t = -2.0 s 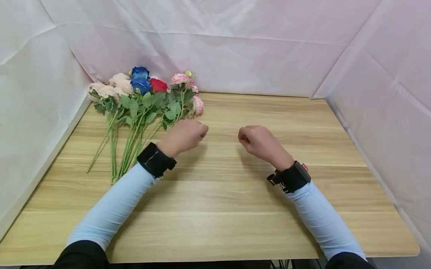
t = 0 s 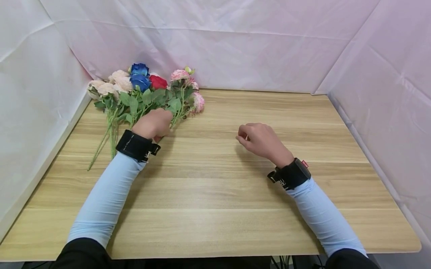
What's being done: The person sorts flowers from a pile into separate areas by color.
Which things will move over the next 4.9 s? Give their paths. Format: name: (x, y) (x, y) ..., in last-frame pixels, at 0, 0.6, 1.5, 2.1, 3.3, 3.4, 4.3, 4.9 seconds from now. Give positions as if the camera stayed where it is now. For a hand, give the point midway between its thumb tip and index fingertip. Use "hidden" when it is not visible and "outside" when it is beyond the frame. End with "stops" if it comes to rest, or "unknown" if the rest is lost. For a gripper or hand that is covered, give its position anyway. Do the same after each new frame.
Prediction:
pink flower stem with green bud: (180, 111) (184, 109) (202, 110) (216, 115) (230, 115) (230, 115) (234, 115) (242, 110)
left hand: (167, 132) (167, 130) (182, 130) (196, 138) (212, 141) (213, 142) (222, 140) (218, 132)
right hand: (239, 139) (239, 139) (230, 143) (223, 141) (222, 129) (221, 130) (227, 126) (238, 120)

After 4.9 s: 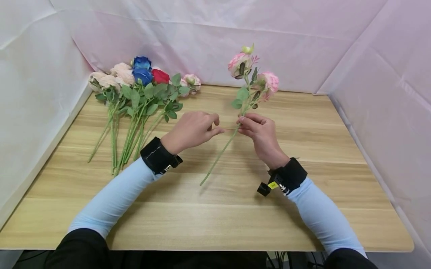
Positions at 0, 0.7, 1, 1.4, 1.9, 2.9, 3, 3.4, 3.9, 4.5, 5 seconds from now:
pink flower stem with green bud: (245, 106) (278, 108) (301, 109) (313, 109) (320, 112) (318, 116) stops
left hand: (220, 129) (217, 128) (217, 128) (217, 128) (216, 127) (216, 128) (216, 127) (216, 127) (215, 126) (214, 124) (195, 106)
right hand: (240, 117) (278, 118) (300, 116) (315, 116) (325, 118) (326, 126) (328, 123) (323, 106) (275, 105) (236, 114) (230, 120)

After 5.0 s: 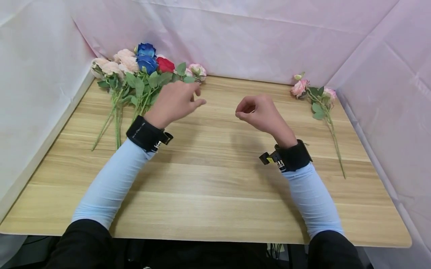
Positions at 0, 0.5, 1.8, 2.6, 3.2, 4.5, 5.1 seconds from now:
pale pink flower stem: (179, 78) (179, 78) (183, 88) (209, 91) (238, 101) (252, 95) (249, 95)
left hand: (202, 98) (166, 100) (161, 99) (186, 99) (211, 114) (226, 111) (230, 114)
right hand: (237, 114) (237, 115) (238, 115) (235, 110) (221, 107) (226, 104) (230, 105)

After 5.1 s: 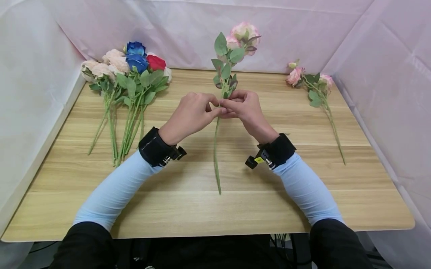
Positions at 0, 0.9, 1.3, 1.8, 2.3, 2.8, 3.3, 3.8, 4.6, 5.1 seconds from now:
pale pink flower stem: (224, 90) (263, 92) (286, 93) (307, 96) (310, 98) stops
left hand: (222, 109) (212, 109) (209, 107) (209, 108) (209, 108) (210, 109) (209, 108) (209, 108) (209, 108) (194, 98)
right hand: (223, 100) (263, 101) (288, 101) (309, 102) (312, 104) (314, 105) (321, 100) (291, 90) (235, 92) (225, 96)

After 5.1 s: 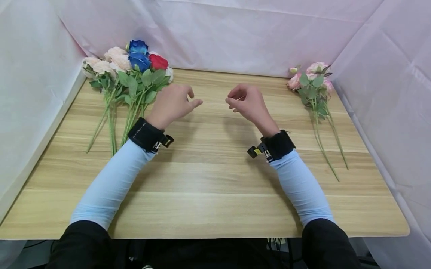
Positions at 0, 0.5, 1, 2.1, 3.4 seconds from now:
blue rose: (133, 93) (133, 93) (133, 93) (131, 92) (126, 77)
left hand: (196, 100) (164, 82) (131, 81) (126, 88) (125, 68)

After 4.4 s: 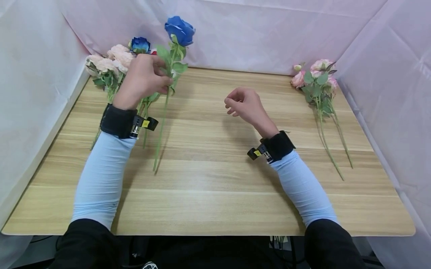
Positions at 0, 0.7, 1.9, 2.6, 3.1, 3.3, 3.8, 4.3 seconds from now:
blue rose: (169, 88) (200, 102) (207, 103) (208, 105) (235, 105) (252, 104) (282, 102) (285, 109)
left hand: (170, 74) (203, 92) (207, 88) (211, 85) (210, 84) (211, 87) (210, 90) (210, 90)
right hand: (225, 100) (212, 105) (203, 115) (206, 114) (234, 109) (252, 106) (281, 104) (285, 109)

